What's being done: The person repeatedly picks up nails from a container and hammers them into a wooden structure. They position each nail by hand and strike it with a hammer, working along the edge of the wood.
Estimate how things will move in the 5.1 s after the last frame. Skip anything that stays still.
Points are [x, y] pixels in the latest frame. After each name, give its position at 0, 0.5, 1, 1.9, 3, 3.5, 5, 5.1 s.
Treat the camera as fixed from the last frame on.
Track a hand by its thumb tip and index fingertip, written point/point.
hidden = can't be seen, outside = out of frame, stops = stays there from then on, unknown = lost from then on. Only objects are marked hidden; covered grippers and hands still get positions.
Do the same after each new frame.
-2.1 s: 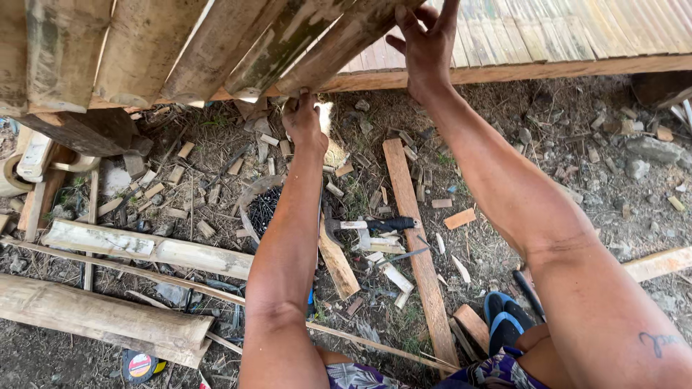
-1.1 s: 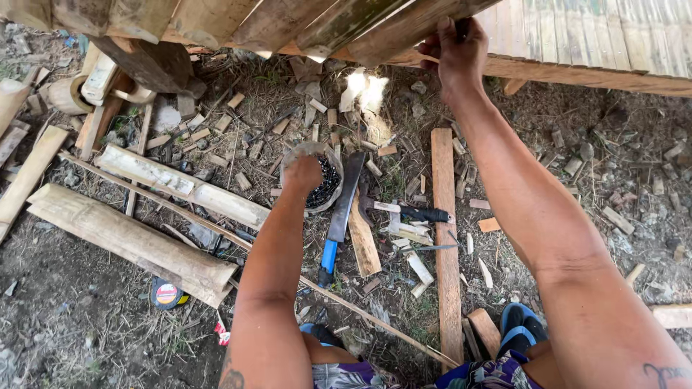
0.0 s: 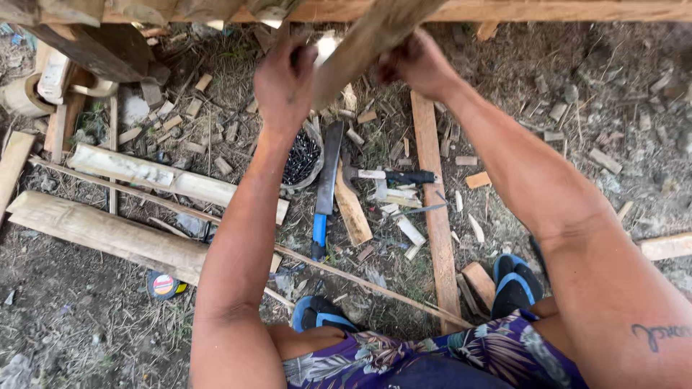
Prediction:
brown bamboo slat: [368, 43] [360, 91] [218, 171] outside [129, 388] outside outside outside
blue-handled machete: [325, 189] [325, 189] [324, 174] [244, 195] [235, 209] [259, 210] [242, 194] [242, 194]
left hand: [310, 56]/[308, 53] [353, 120]/[359, 71] [223, 187]/[213, 158] [171, 278]/[147, 280] [207, 279]/[205, 276] [210, 296]/[200, 289] [264, 16]/[233, 22] [268, 3]/[246, 12]
right hand: [381, 53]/[375, 48] [330, 212]/[323, 203] [324, 215]/[329, 197] [307, 204]/[284, 179] [290, 217]/[286, 206] [308, 217]/[300, 202] outside outside

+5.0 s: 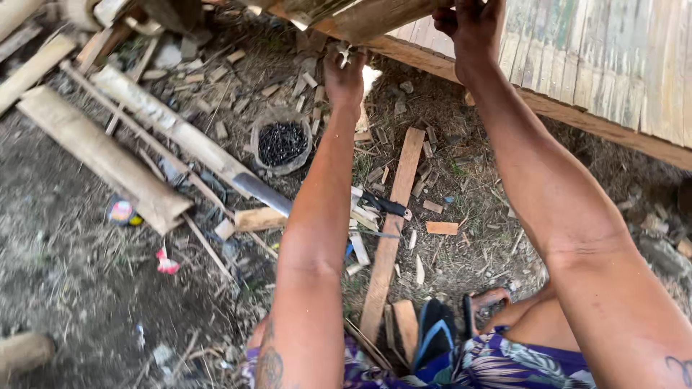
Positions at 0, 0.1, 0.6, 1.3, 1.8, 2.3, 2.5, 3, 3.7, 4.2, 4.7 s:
brown bamboo slat: [378, 16] [395, 17] [402, 11] [376, 27] [398, 11] [357, 22] [360, 11] [386, 4] outside outside [366, 9]
claw hammer with black grip: [373, 201] [373, 201] [373, 201] [373, 201] [373, 201] [373, 201] [373, 201] [326, 190] [625, 41] [633, 36] outside
left hand: [363, 51]/[333, 45] [371, 42]/[347, 41] [377, 28]/[366, 39] [285, 135]/[285, 135] [281, 131]/[274, 129] [429, 23]/[433, 25] [491, 11]/[481, 13] outside outside outside outside
right hand: outside outside [441, 0]/outside [434, 15]/[460, 5] [428, 5]/outside [409, 15]/outside [405, 30]/[430, 13] [352, 199]/[352, 176] [646, 58]/[637, 66] [666, 53]/[652, 68] outside

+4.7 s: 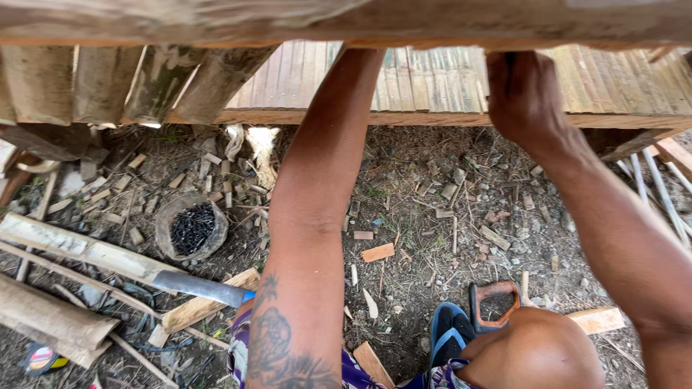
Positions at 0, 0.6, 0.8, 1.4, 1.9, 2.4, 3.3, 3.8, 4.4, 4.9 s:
brown bamboo slat: [222, 84] [195, 119] [197, 120] [221, 74] [193, 112] [195, 88] [201, 96] [219, 98] stops
claw hammer with black grip: [506, 59] [469, 146] [463, 152] [439, 173] hidden hidden hidden [370, 179] [351, 217] [318, 202]
left hand: outside [363, 10]/[361, 5] [363, 10]/[360, 6] [321, 19]/[320, 10] [285, 30]/[281, 19] [289, 29]/[283, 11] [286, 29]/[280, 8] [201, 180]/[199, 172] [222, 220]/[226, 219] [219, 222]/[222, 222]
right hand: [491, 54]/[486, 57] [570, 20]/[568, 24] [569, 29]/[566, 32] [550, 52]/[544, 51] [530, 53]/[526, 48] [522, 57]/[520, 50] [503, 35]/[502, 24] [362, 203]/[375, 212] [320, 246]/[331, 248] [293, 230]/[303, 230]

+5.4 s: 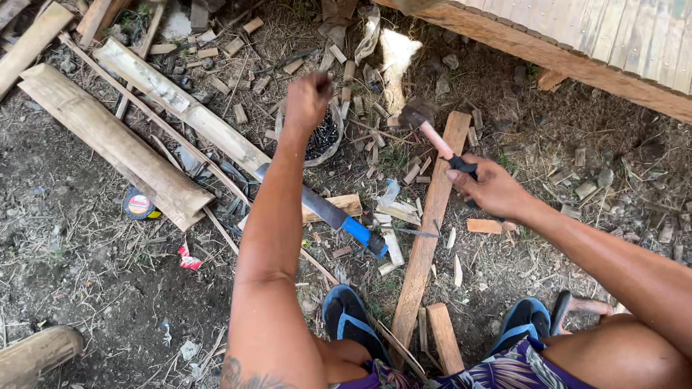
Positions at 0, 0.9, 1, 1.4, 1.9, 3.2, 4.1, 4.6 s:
claw hammer with black grip: [443, 147] [402, 106] [394, 104] [402, 125] [468, 77] [408, 83] [420, 95] [407, 190]
left hand: [325, 87]/[329, 87] [383, 15]/[376, 14] [382, 17]/[375, 14] [394, 21]/[386, 11] [371, 14]/[364, 7] outside [332, 47]/[333, 48] [278, 100]/[275, 101]
right hand: [448, 175]/[451, 179] [445, 115]/[456, 93] [438, 114]/[447, 92] [432, 105]/[454, 90] [486, 92]/[494, 99] [447, 92]/[473, 96] [448, 109]/[470, 108] [428, 204]/[439, 196]

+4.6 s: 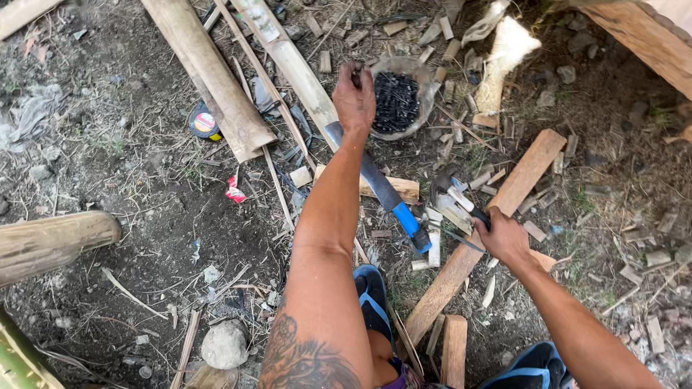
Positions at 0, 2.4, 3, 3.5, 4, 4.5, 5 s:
wide tan bamboo slat: [211, 70] outside outside outside outside outside outside
left hand: [362, 71]/[357, 71] [596, 33]/[552, 16] [627, 31]/[555, 19] outside [634, 27]/[627, 47] [608, 22]/[590, 13] [591, 20]/[579, 14]
right hand: [479, 223]/[492, 218] outside outside [679, 141]/[686, 136] outside outside outside

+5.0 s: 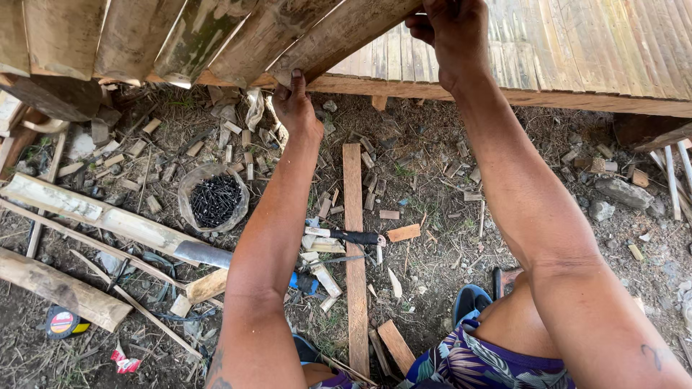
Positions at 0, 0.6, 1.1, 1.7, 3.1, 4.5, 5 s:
wide tan bamboo slat: [346, 35] [349, 29] [366, 26] [366, 21] [323, 60] [364, 23] [356, 25]
left hand: [296, 74]/[291, 73] [304, 68]/[299, 75] [314, 59]/[300, 70] [302, 68]/[302, 73] [236, 190]/[238, 193] [292, 86]/[316, 67] [284, 78]/[308, 64]
right hand: outside outside [374, 26]/[370, 24] [359, 39]/[361, 40] [384, 33]/[371, 71] [360, 35]/[352, 78] [329, 190]/[336, 186]

